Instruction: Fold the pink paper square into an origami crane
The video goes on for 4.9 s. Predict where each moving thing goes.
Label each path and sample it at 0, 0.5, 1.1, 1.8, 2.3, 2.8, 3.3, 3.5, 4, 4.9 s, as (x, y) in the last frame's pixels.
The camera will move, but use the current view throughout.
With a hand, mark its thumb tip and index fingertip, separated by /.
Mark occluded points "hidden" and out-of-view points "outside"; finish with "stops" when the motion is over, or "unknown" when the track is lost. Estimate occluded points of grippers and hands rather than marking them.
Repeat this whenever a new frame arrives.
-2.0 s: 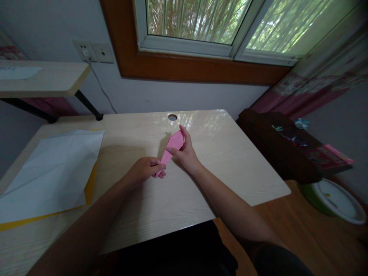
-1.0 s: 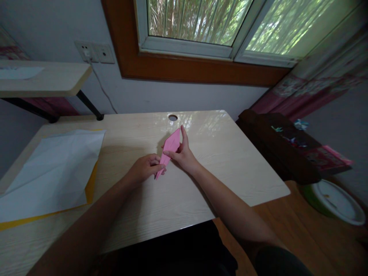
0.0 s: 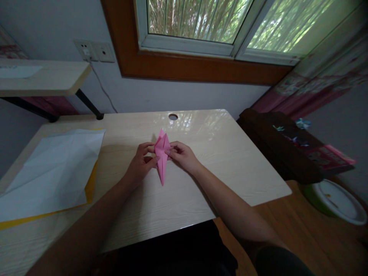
left hand: (160, 158)/(154, 146) (160, 159)/(156, 153) (158, 156)/(153, 154) (154, 155)/(155, 154) (158, 157)/(154, 153) (157, 154)/(153, 151) (157, 154)/(152, 143) (158, 155)/(153, 143) (160, 156)/(158, 159) (159, 155)/(158, 158)
right hand: (167, 153)/(166, 149) (167, 156)/(162, 153) (166, 155)/(164, 153) (168, 155)/(164, 155) (169, 156)/(164, 156) (168, 157)/(163, 157) (163, 154)/(164, 161) (162, 155)/(165, 161) stops

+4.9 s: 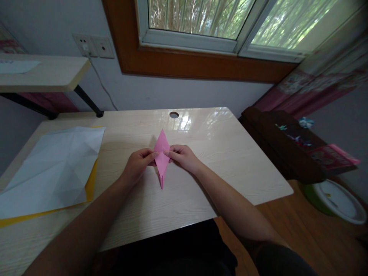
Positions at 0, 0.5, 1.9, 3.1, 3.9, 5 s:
pink folded origami paper: (162, 155) (163, 155) (164, 152) (164, 152) (160, 147) (160, 148)
left hand: (160, 153)/(159, 157) (161, 154)/(159, 157) (161, 159)/(162, 149) (157, 157)/(156, 145) (158, 158)/(158, 151) (158, 155)/(151, 144)
right hand: (165, 153)/(168, 159) (165, 152)/(169, 158) (168, 148)/(167, 150) (171, 150)/(169, 149) (168, 153)/(167, 153) (165, 152)/(169, 147)

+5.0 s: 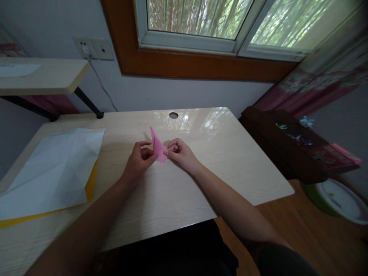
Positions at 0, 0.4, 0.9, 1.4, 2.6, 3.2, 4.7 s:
pink folded origami paper: (159, 149) (160, 148) (161, 148) (162, 148) (155, 159) (158, 149) (156, 160)
left hand: (158, 156)/(150, 144) (159, 155)/(151, 141) (159, 154)/(152, 142) (160, 155)/(156, 149) (150, 143)/(152, 146) (163, 157)/(159, 159) (155, 147)/(152, 150)
right hand: (165, 153)/(169, 148) (162, 156)/(166, 145) (163, 156)/(165, 145) (163, 157)/(165, 151) (160, 166)/(163, 163) (161, 155)/(165, 155) (158, 159)/(162, 164)

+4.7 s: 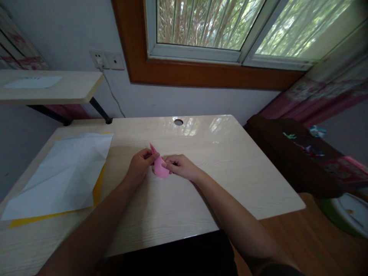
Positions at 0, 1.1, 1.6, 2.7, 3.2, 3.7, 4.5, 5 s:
pink folded origami paper: (160, 166) (170, 164) (162, 163) (162, 162) (169, 161) (169, 158) (167, 159) (166, 159)
left hand: (160, 154)/(157, 156) (164, 165)/(167, 163) (158, 157)/(158, 167) (157, 154)/(158, 158) (158, 157)/(157, 151) (166, 170)/(172, 166) (160, 163)/(165, 159) (162, 162)/(163, 160)
right hand: (163, 165)/(166, 171) (169, 156)/(172, 168) (169, 157)/(170, 166) (169, 162)/(167, 149) (172, 154)/(169, 153) (172, 152)/(170, 153) (170, 155)/(168, 155) (170, 156)/(170, 155)

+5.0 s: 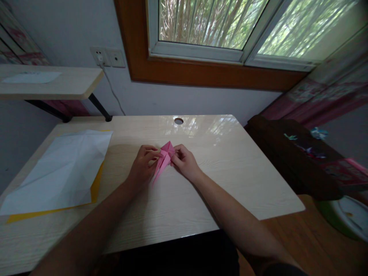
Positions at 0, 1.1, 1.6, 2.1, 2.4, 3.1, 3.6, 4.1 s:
left hand: (161, 161)/(163, 158) (161, 157)/(158, 158) (158, 154)/(156, 155) (158, 153)/(156, 154) (161, 155)/(157, 155) (162, 159)/(159, 156) (162, 157)/(159, 157) (160, 156)/(158, 156)
right hand: (170, 154)/(170, 153) (165, 158)/(167, 158) (165, 158)/(166, 158) (165, 159)/(167, 159) (164, 160)/(167, 157) (164, 159)/(170, 153) (163, 161)/(168, 155) (161, 171)/(163, 160)

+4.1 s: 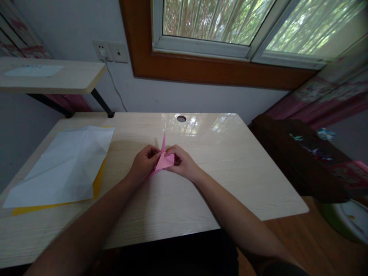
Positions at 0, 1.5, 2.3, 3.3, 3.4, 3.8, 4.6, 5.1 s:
pink folded origami paper: (164, 160) (167, 161) (172, 156) stops
left hand: (162, 153)/(160, 154) (164, 156)/(163, 157) (162, 153)/(161, 153) (161, 151)/(161, 150) (162, 152)/(163, 151) (162, 151)/(163, 153) (166, 159)/(165, 160) (162, 153)/(161, 155)
right hand: (164, 169)/(166, 158) (169, 158)/(174, 147) (168, 158)/(172, 159) stops

